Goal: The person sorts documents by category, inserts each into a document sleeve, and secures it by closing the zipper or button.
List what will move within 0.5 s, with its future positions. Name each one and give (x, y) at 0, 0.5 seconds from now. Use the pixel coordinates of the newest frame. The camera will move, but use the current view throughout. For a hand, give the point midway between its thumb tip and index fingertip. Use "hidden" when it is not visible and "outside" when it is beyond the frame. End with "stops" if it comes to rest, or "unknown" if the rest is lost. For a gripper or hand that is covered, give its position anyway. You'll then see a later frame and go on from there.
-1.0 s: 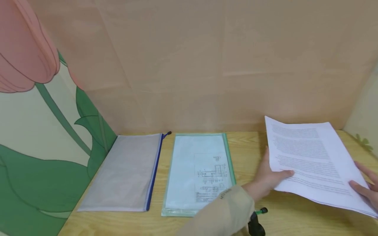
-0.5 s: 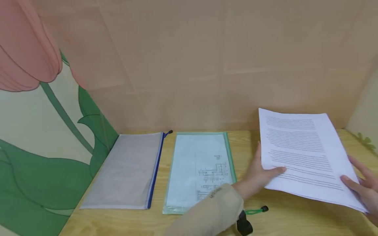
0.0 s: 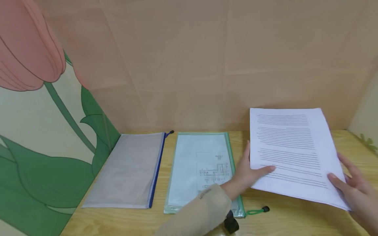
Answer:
stack of printed text pages: (292, 153) (278, 153)
left hand: (268, 152) (254, 152)
right hand: (339, 164) (322, 164)

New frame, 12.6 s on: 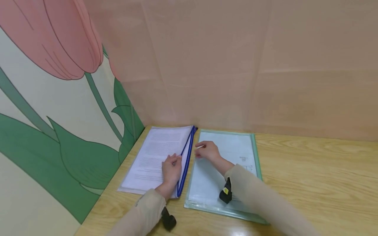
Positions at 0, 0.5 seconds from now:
right hand: (203, 149) (210, 142)

